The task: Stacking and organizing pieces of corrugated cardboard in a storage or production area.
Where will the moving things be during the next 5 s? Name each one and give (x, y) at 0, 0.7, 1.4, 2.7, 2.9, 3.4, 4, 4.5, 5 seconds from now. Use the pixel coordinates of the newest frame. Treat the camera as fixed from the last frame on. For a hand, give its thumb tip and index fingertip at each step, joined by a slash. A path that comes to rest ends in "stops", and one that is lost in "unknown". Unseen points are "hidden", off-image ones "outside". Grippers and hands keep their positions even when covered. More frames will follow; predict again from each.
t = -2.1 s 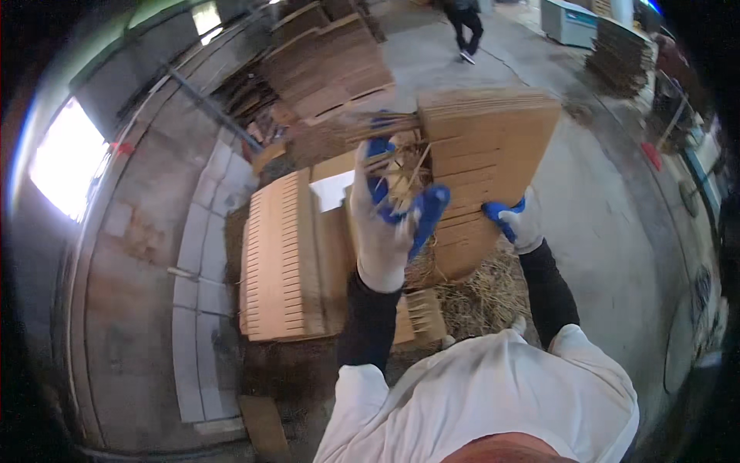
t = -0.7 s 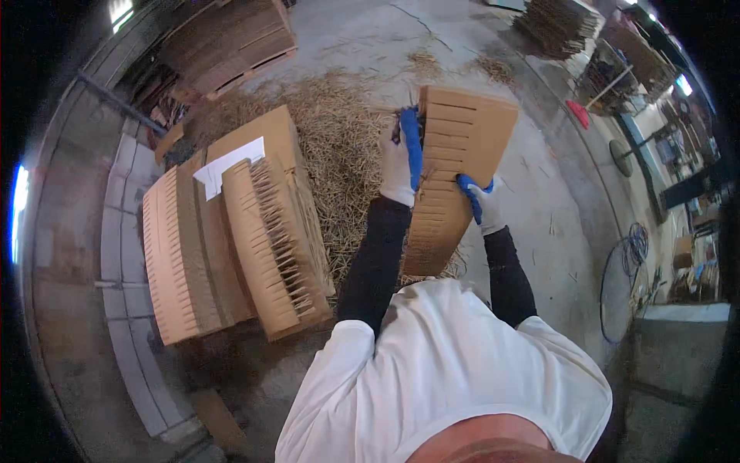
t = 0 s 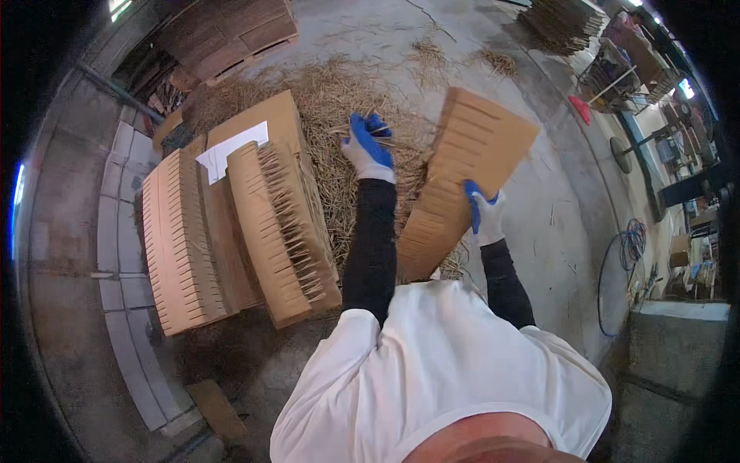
left hand: (364, 115)/(370, 119) (419, 123)/(417, 122) (433, 136)/(439, 139) (398, 149)/(402, 151) (367, 146)/(385, 147) (431, 161)/(431, 149) (415, 157)/(416, 154) (387, 154)/(407, 157) (423, 168)/(424, 161)

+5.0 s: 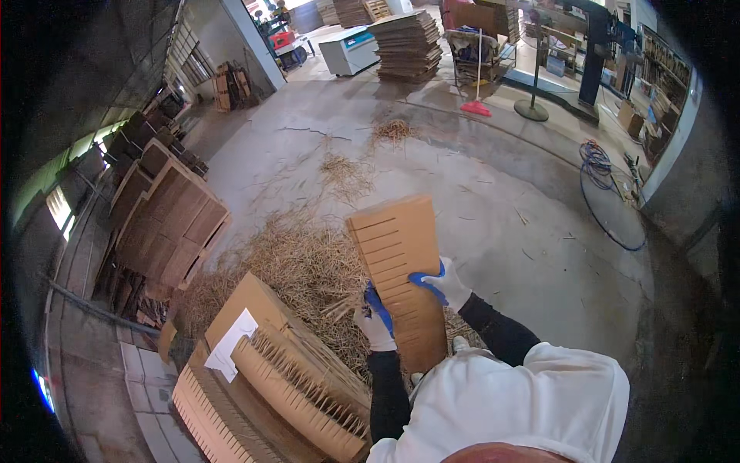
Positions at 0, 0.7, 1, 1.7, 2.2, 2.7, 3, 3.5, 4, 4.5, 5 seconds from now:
bundle of slotted cardboard dividers: (404, 278) (407, 275) (412, 269) (418, 258) (418, 261) (420, 263) (430, 255) (424, 251) (421, 260) (427, 254) (429, 253)
left hand: (374, 291)/(371, 285) (336, 305)/(350, 296) (386, 292)/(374, 282) (338, 296)/(348, 285) (368, 282)/(365, 279) (366, 266)/(371, 266) (324, 284)/(334, 281) (397, 286)/(383, 274) (377, 292)/(377, 293) (344, 306)/(358, 297) (396, 294)/(383, 280)
right hand: (419, 278)/(417, 260) (420, 277)/(419, 261) (424, 266)/(421, 251) (437, 257)/(432, 244) (435, 260)/(430, 244) (439, 263)/(435, 246) (447, 252)/(442, 239) (440, 246)/(435, 230) (439, 257)/(432, 245) (444, 248)/(437, 236) (447, 246)/(441, 233)

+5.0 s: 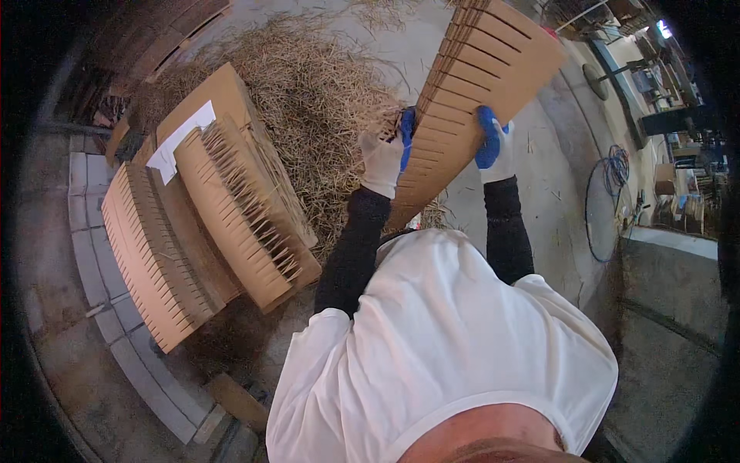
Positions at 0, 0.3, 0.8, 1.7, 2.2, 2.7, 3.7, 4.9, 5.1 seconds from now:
bundle of slotted cardboard dividers: (465, 109) (466, 111) (470, 105) (479, 108) (482, 111) (486, 109) (445, 106) (434, 102) (442, 92)
left hand: (402, 130)/(397, 108) (363, 110)/(368, 104) (404, 129)/(404, 114) (398, 123)/(396, 109) (352, 111)/(361, 113) (371, 124)/(364, 116) (392, 99)/(394, 92) (369, 111)/(366, 114) (362, 107)/(361, 110)
right hand: (491, 115)/(489, 98) (491, 115)/(490, 100) (491, 105)/(489, 94) (503, 109)/(501, 96) (511, 113)/(503, 100) (523, 104)/(511, 86) (459, 114)/(454, 102) (443, 127)/(445, 114) (449, 124)/(451, 113)

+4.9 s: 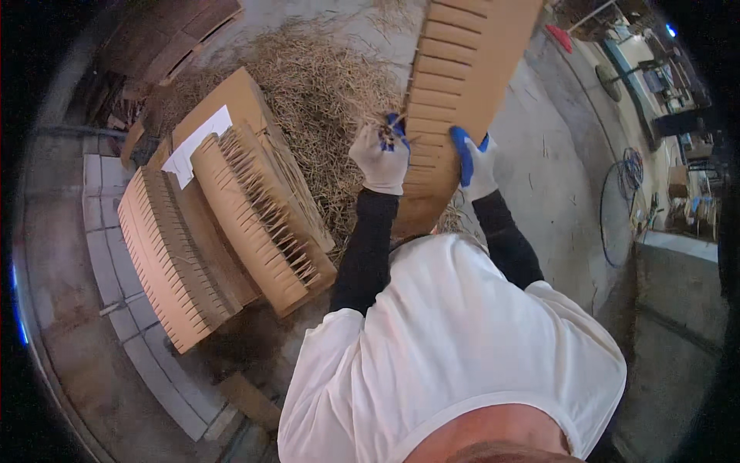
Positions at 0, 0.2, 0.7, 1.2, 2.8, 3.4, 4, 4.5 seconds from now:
bundle of slotted cardboard dividers: (449, 110) (456, 99) (475, 99) (475, 98) (481, 108) (475, 109) (480, 109) (492, 110)
left hand: (384, 120)/(382, 123) (377, 116)/(376, 119) (394, 115)/(393, 116) (403, 118)/(397, 112) (431, 112)/(425, 98) (369, 110)/(388, 111) (401, 102)/(399, 91) (427, 101)/(424, 89)
right hand: (459, 135)/(460, 122) (465, 132)/(466, 120) (487, 123)/(486, 109) (480, 130)/(481, 117) (493, 128)/(492, 114) (486, 129)/(484, 117) (490, 132)/(490, 120) (501, 126)/(501, 115)

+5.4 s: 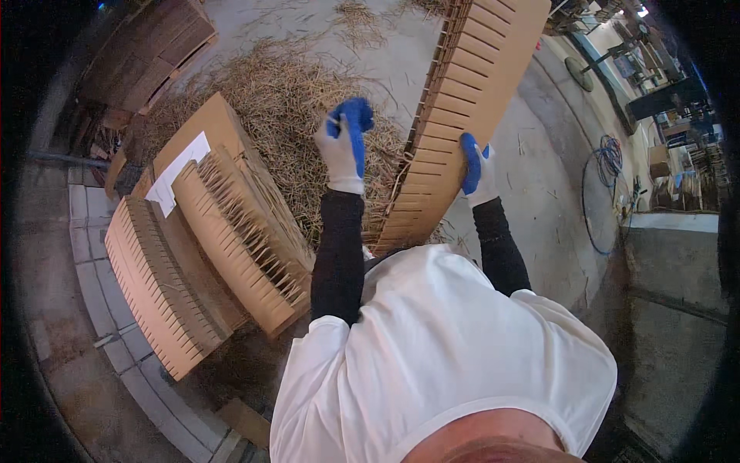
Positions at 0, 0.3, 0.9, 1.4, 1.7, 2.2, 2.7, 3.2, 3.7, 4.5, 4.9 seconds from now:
bundle of slotted cardboard dividers: (454, 116) (461, 119) (438, 111) (423, 106) (436, 104) (444, 113) (453, 116) (457, 118) (455, 116) (463, 119) (463, 125)
left hand: (351, 104)/(360, 103) (364, 119)/(376, 111) (406, 158)/(387, 134) (375, 141)/(356, 126) (372, 132)/(365, 123) (375, 120)/(386, 124) (395, 141)/(395, 131) (332, 125)/(340, 120) (400, 142)/(396, 139) (400, 152)/(393, 141) (401, 149)/(401, 143)
right hand: (467, 136)/(464, 126) (478, 132)/(474, 122) (459, 116)/(457, 102) (437, 112)/(440, 98) (447, 122)/(449, 105) (461, 126)/(462, 111) (468, 123)/(467, 111) (472, 126)/(469, 115) (470, 122)/(469, 109) (480, 119)/(478, 108) (479, 124)/(478, 112)

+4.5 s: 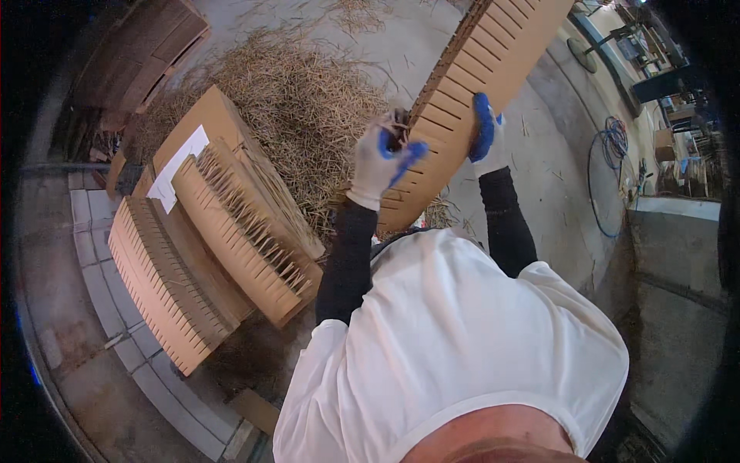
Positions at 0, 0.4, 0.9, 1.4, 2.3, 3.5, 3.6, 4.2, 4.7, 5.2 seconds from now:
bundle of slotted cardboard dividers: (465, 100) (465, 105) (470, 106) (471, 106) (473, 109) (466, 111) (465, 114) (476, 109) (470, 115) (473, 117)
left hand: (400, 135)/(393, 124) (401, 132)/(401, 125) (334, 128)/(341, 125) (424, 159)/(409, 124) (361, 130)/(368, 124) (399, 148)/(397, 140) (389, 149)/(389, 141) (398, 164)/(384, 134) (381, 150)/(384, 147) (346, 155)/(346, 143)
right hand: (482, 99)/(479, 88) (481, 105)/(480, 93) (494, 104)/(487, 91) (491, 101)/(486, 88) (497, 99)/(490, 87) (490, 99)/(484, 86) (489, 100)/(485, 88) (505, 96)/(494, 80) (501, 99)/(492, 84) (512, 98)/(500, 81)

